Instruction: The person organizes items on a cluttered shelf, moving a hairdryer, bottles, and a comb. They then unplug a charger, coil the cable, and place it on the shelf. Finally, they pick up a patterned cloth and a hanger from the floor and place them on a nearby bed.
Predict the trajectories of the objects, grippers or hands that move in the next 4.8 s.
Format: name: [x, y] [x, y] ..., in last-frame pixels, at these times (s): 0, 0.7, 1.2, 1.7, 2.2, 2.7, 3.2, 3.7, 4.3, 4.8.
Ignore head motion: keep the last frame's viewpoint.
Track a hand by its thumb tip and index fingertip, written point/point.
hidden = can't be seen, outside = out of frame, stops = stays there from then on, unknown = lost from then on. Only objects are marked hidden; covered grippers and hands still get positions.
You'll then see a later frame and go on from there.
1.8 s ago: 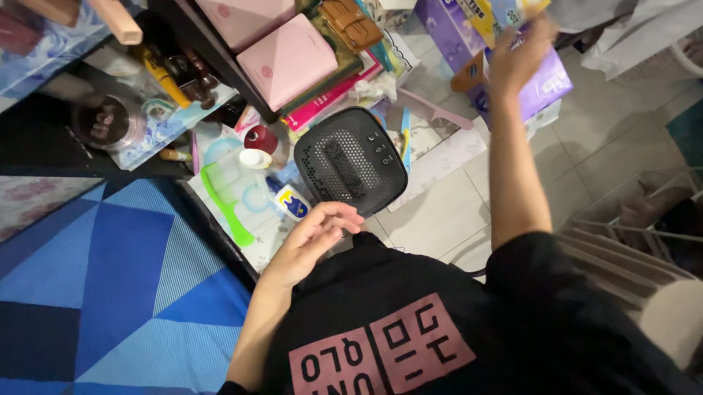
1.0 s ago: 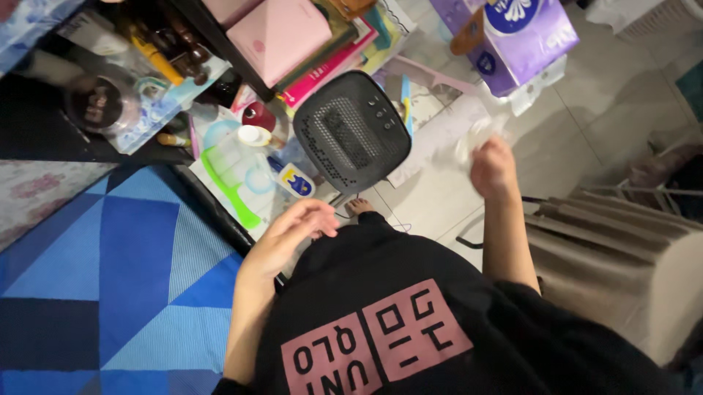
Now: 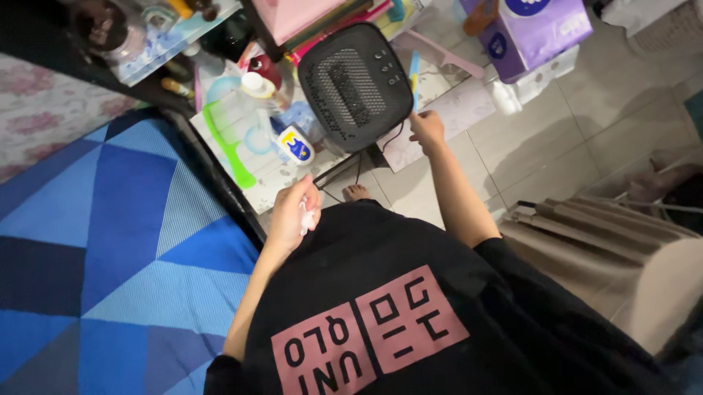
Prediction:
crumpled white tissue: [306, 218] [270, 218] [306, 208] [329, 202] [337, 212] [346, 222] [354, 231] [353, 227] hidden hidden
blue and yellow knife: [414, 82] [456, 162] [415, 203] [407, 208] [392, 192] [372, 177] [344, 177] [345, 180] [333, 179] [332, 185]
dark wooden drawer: [335, 172] [335, 172] [335, 172] [323, 178] [342, 171] [354, 188] stops
left hand: [306, 177]/[307, 208] [272, 182]/[280, 194] [282, 200]/[280, 196] [326, 179]/[329, 182] [328, 190]/[331, 197] [342, 206]/[346, 209] [340, 210]/[350, 212] [349, 214]/[356, 216] [345, 214]/[352, 214] [336, 203]/[343, 204]
right hand: [409, 112]/[414, 118] [478, 185]/[475, 187] [432, 230]/[433, 232] [418, 238]/[417, 241] [407, 219]/[409, 221] [381, 200]/[382, 202] [345, 189]/[350, 186] [350, 204]/[353, 194] [328, 205]/[320, 198] [372, 190]/[380, 178]

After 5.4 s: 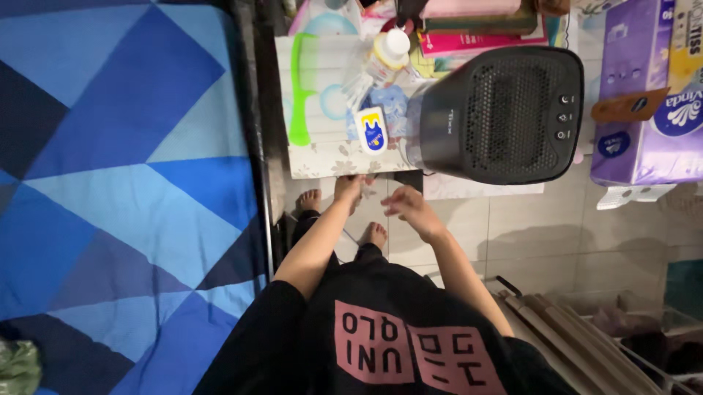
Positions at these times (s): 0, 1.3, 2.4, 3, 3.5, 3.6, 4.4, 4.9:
crumpled white tissue: hidden [287, 173] hidden hidden [275, 151] [280, 154] hidden hidden
green comb: [300, 90] [300, 90] [305, 80] [310, 80] [321, 86] [323, 79] [388, 101] [495, 136]
clear pack of cotton swabs: [357, 88] [349, 98] [351, 21] hidden hidden hidden hidden hidden
left hand: [363, 172]/[367, 175] [287, 147]/[289, 147] [311, 125]/[286, 115] [312, 124]/[292, 121] [299, 117]/[299, 120] [304, 115]/[308, 119] [327, 117]/[313, 106] [411, 84]/[361, 30]
right hand: [395, 202]/[396, 197] [346, 80]/[352, 87] [331, 23]/[332, 25] [320, 62]/[338, 48] [361, 159]/[365, 153] [344, 160]/[346, 149] [405, 188]/[397, 187] [488, 228]/[476, 220]

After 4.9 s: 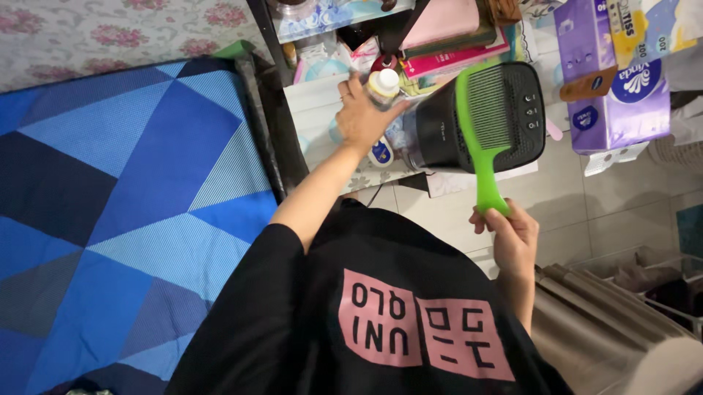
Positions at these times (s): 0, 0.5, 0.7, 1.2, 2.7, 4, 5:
green comb: [481, 137] [427, 132] [415, 134] [374, 150] [366, 110] [355, 125] [355, 125]
white bottle with blue and yellow label: [380, 151] [380, 151] [380, 151] [380, 151] [328, 137] outside hidden
yellowish bottle with white cap: [382, 88] [334, 88] [324, 69] [321, 58] stops
left hand: [405, 106]/[356, 72] [352, 98]/[334, 70] [330, 84]/[317, 55] [331, 84]/[307, 48] [326, 156]/[314, 125] [321, 139]/[311, 127] [327, 153]/[323, 141]
right hand: [492, 211]/[481, 206] [453, 197]/[444, 199] [441, 196]/[433, 199] [401, 194]/[395, 199] [343, 146]/[336, 159] outside outside

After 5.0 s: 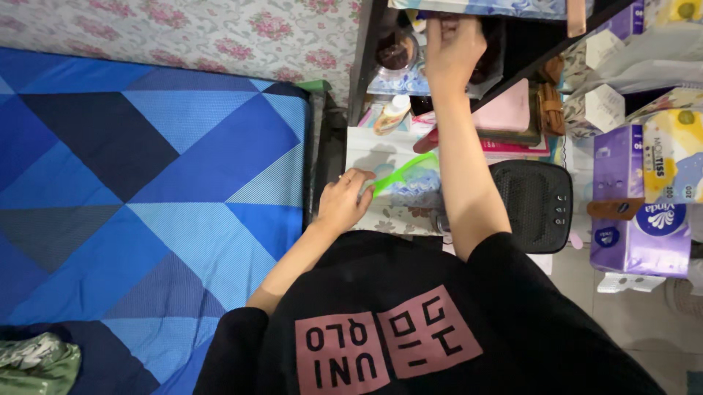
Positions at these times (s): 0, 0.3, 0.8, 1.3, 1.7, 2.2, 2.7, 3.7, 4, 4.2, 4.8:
green comb: [403, 172] [403, 172] [403, 172] [403, 172] [403, 172] [385, 184] [402, 175] [395, 163] stops
dark red bottle: [427, 140] [427, 140] [427, 140] [427, 140] [427, 140] [427, 140] [427, 140] [434, 140] [418, 172] [412, 197] [421, 204]
left hand: [372, 189]/[371, 178] [369, 192]/[368, 182] [366, 198]/[366, 187] [366, 201]/[366, 191] [365, 202]/[365, 192] [367, 200]/[368, 188] [374, 208]/[368, 184] [367, 200]/[366, 193] [384, 206]/[378, 178] [401, 217]/[402, 175] [408, 219]/[415, 193]
right hand: [433, 15]/[448, 19] outside/[442, 3] outside/[444, 0] outside/[440, 9] [419, 3]/[437, 16] [397, 128]/[409, 120] [404, 249]/[408, 239] [416, 136]/[447, 131] [401, 173]/[428, 160] [393, 205]/[418, 183] [402, 216]/[435, 194]

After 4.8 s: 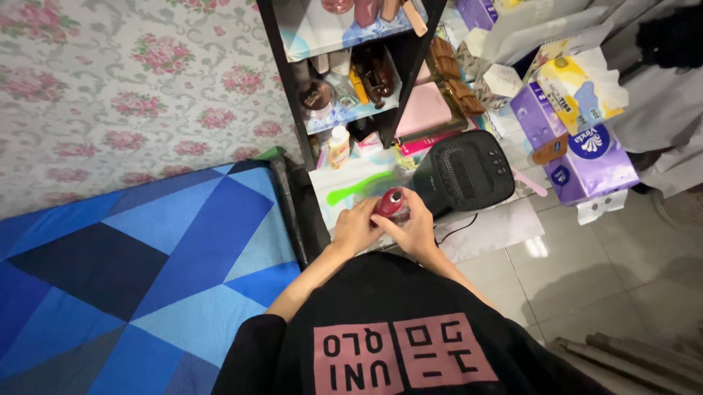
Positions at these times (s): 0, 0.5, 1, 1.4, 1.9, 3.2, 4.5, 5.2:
dark red bottle: [389, 204] [354, 210] [370, 211] [379, 215] [363, 213] [318, 241] [348, 196] [343, 210]
black appliance with mesh top: [466, 172] [466, 172] [466, 172] [469, 165] [448, 171] [382, 190] stops
round blue and orange container: hidden hidden hidden hidden hidden [471, 163] outside hidden
left hand: [384, 222]/[380, 198] [369, 221]/[356, 205] [387, 225]/[377, 213] [394, 229]/[385, 215] [380, 225]/[369, 212] [345, 242]/[334, 229] [373, 212]/[361, 192] [367, 228]/[355, 207]
right hand: [375, 219]/[394, 190] [467, 190]/[509, 156] [441, 193]/[493, 143] [433, 197]/[481, 141] [421, 209]/[458, 147] [447, 171]/[465, 161] outside outside

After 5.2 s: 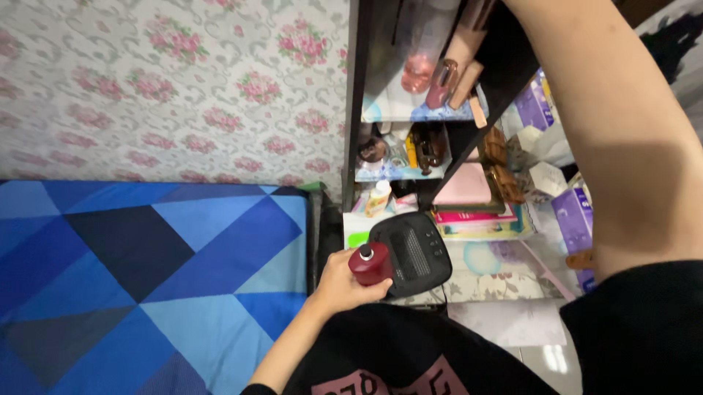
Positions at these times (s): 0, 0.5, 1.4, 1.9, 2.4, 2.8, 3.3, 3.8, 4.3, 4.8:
crumpled white tissue: hidden hidden [363, 259] [364, 277] [371, 297] [408, 306] [406, 297] [401, 289] [402, 286] [396, 292]
dark red bottle: [370, 263] [370, 236] hidden hidden hidden hidden hidden hidden hidden [354, 103]
pink comb: [536, 263] [536, 263] [536, 263] [536, 263] [536, 263] [536, 263] [531, 267] [538, 282] [455, 217] [412, 217]
left hand: [388, 286]/[381, 264] [390, 260]/[386, 238] [363, 235]/[366, 234] [369, 245]/[371, 242] [387, 266]/[388, 262] [434, 292]/[437, 290] [431, 285]/[433, 286] [424, 273]/[427, 277] [423, 268]/[426, 270] [412, 276]/[416, 276]
right hand: [460, 39]/[471, 15] [413, 211]/[414, 168] unknown

